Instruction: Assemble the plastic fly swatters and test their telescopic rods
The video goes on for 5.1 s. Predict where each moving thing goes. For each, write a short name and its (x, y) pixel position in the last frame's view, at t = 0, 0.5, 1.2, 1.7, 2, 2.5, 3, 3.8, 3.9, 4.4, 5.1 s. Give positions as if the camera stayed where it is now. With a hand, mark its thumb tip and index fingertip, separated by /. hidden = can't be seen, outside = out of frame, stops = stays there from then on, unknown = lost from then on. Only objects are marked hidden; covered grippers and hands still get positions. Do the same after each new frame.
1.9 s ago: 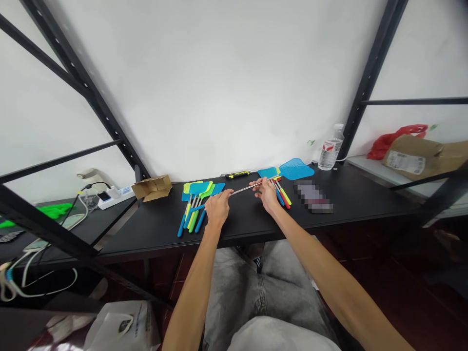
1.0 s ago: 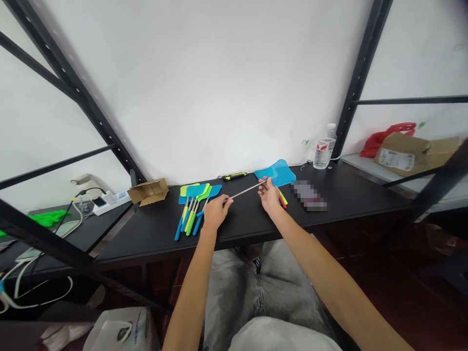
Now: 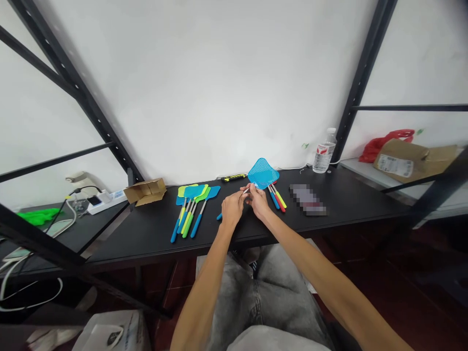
blue telescopic fly swatter: (250, 188) (258, 187) (260, 184) (275, 190) stops
blue telescopic fly swatter: (203, 209) (203, 209) (203, 209) (203, 209) (204, 205) (233, 198) (254, 194) (252, 194) (252, 194) (252, 194) (256, 191)
left hand: (245, 194)/(245, 192) (236, 205)/(234, 202) (255, 196)/(255, 201) (255, 206)/(254, 205) (205, 208)/(198, 209) (226, 206)/(222, 208) (242, 203)/(241, 201) (234, 202)/(235, 203) (235, 202)/(236, 202) (230, 200)/(232, 200) (236, 203)/(236, 200)
right hand: (251, 183)/(247, 188) (262, 178)/(256, 182) (258, 193)/(253, 187) (258, 195)/(252, 195) (254, 198)/(251, 198) (252, 194)/(247, 195) (251, 190)/(245, 193) (255, 186)/(248, 192) (252, 188)/(245, 192) (253, 186)/(245, 193) (247, 190)/(240, 196)

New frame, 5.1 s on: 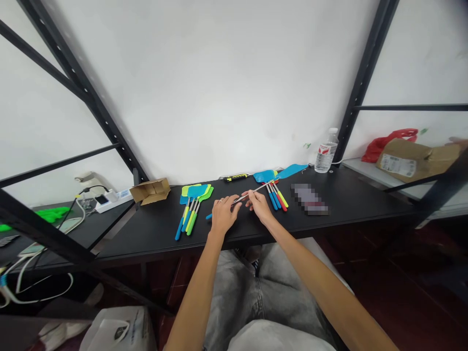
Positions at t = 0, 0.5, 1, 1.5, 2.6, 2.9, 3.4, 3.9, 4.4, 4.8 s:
blue telescopic fly swatter: (257, 190) (257, 192) (258, 190) (261, 190) (265, 187) (270, 186) (272, 187) (262, 187) (235, 191) (218, 196)
left hand: (238, 202)/(238, 199) (232, 200)/(233, 200) (230, 201)/(230, 200) (236, 203)/(238, 199) (232, 202)/(234, 201) (238, 205)/(239, 203) (228, 201)/(231, 201) (209, 200)/(214, 199) (171, 210)/(177, 207) (154, 219)/(158, 216)
right hand: (249, 190)/(242, 195) (253, 187)/(246, 193) (260, 185)/(253, 190) (243, 196)/(241, 199) (251, 190)/(247, 193) (244, 197)/(241, 199) (250, 191)/(246, 194) (250, 186)/(248, 189) (238, 185)/(235, 191) (245, 182)/(241, 186)

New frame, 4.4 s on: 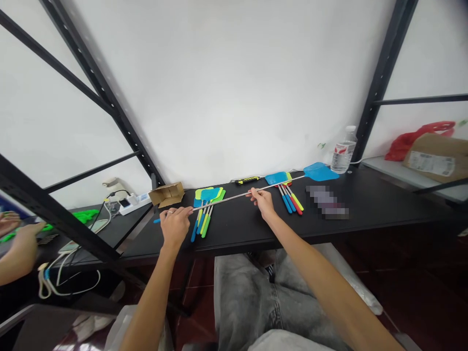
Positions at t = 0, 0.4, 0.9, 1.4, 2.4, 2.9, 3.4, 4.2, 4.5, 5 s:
blue telescopic fly swatter: (249, 194) (232, 198) (215, 211) (221, 204) (264, 192) (265, 184) (280, 189) (277, 192) stops
left hand: (188, 213)/(192, 210) (172, 220)/(175, 218) (150, 241)/(150, 237) (169, 227)/(169, 226) (249, 205)/(246, 206) (251, 202)/(250, 203) (270, 197)/(269, 197) (211, 213)/(206, 212) (209, 211)/(207, 213) (208, 207)/(205, 209)
right hand: (251, 188)/(248, 194) (258, 185)/(254, 189) (278, 182)/(270, 184) (273, 181)/(267, 188) (272, 181)/(265, 185) (259, 186)/(254, 191) (273, 191)/(266, 189) (258, 205)/(254, 208) stops

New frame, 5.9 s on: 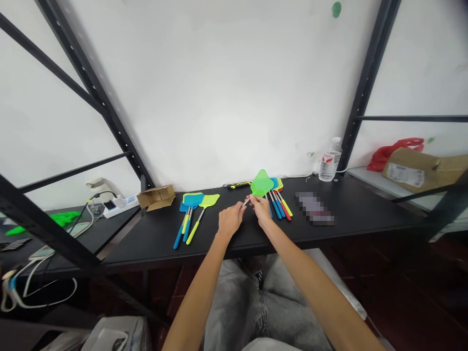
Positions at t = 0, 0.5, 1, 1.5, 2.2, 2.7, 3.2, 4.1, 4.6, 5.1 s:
green telescopic fly swatter: (248, 200) (253, 200) (251, 198) (255, 198) (257, 195) (253, 199) (252, 200) (253, 200) (258, 197) (262, 197)
left hand: (245, 208)/(242, 209) (237, 208)/(237, 212) stops
right hand: (250, 193)/(246, 197) (258, 192)/(253, 195) (244, 199)/(241, 205) (255, 193)/(249, 197) (253, 193)/(249, 198) (243, 201)/(241, 205) (242, 203)/(241, 208) (245, 199)/(242, 203) (263, 189)/(257, 196) (271, 187)/(263, 194)

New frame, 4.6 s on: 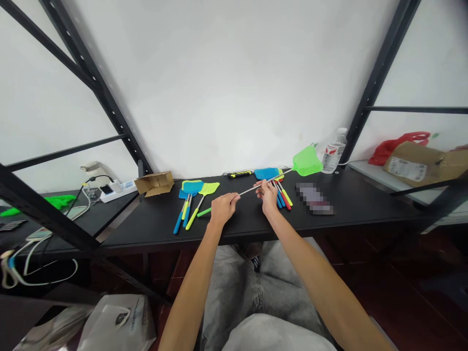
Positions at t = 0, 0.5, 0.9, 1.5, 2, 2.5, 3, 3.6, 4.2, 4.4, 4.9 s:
green telescopic fly swatter: (260, 185) (265, 185) (261, 186) (266, 184) (267, 182) (272, 182) (275, 181) (273, 180) (272, 179) (273, 176) (274, 184)
left hand: (238, 197)/(239, 196) (238, 198)/(239, 197) (237, 197)/(238, 196) (241, 198)/(242, 196) (239, 197)/(240, 197) (238, 199)/(237, 197) (241, 199)/(240, 199) (236, 198)/(235, 200) (235, 198)/(235, 198) (231, 196)/(233, 196) (221, 194)/(223, 193)
right hand: (265, 178)/(258, 184) (273, 175)/(265, 182) (252, 187)/(249, 189) (252, 187)/(250, 191) (260, 182)/(257, 184) (269, 178)/(265, 182) (251, 188)/(249, 191) (257, 184)/(255, 186) (270, 179)/(264, 182) (279, 178)/(272, 179) (289, 178)/(276, 181)

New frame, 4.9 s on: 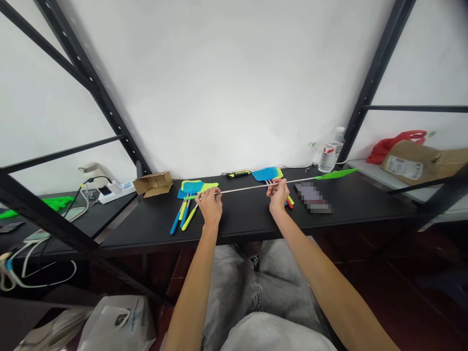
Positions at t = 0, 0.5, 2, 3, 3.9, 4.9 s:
green telescopic fly swatter: (272, 184) (271, 185) (259, 187) (253, 190) stops
left hand: (219, 194)/(221, 193) (226, 195)/(226, 195) (232, 197)/(231, 198) (240, 196)/(239, 199) (241, 198)/(243, 200) (256, 189)/(255, 187)
right hand: (287, 178)/(274, 181) (283, 178)/(272, 183) (273, 177)/(266, 184) (250, 186)/(245, 189) (256, 183)/(250, 187) (261, 186)/(257, 184)

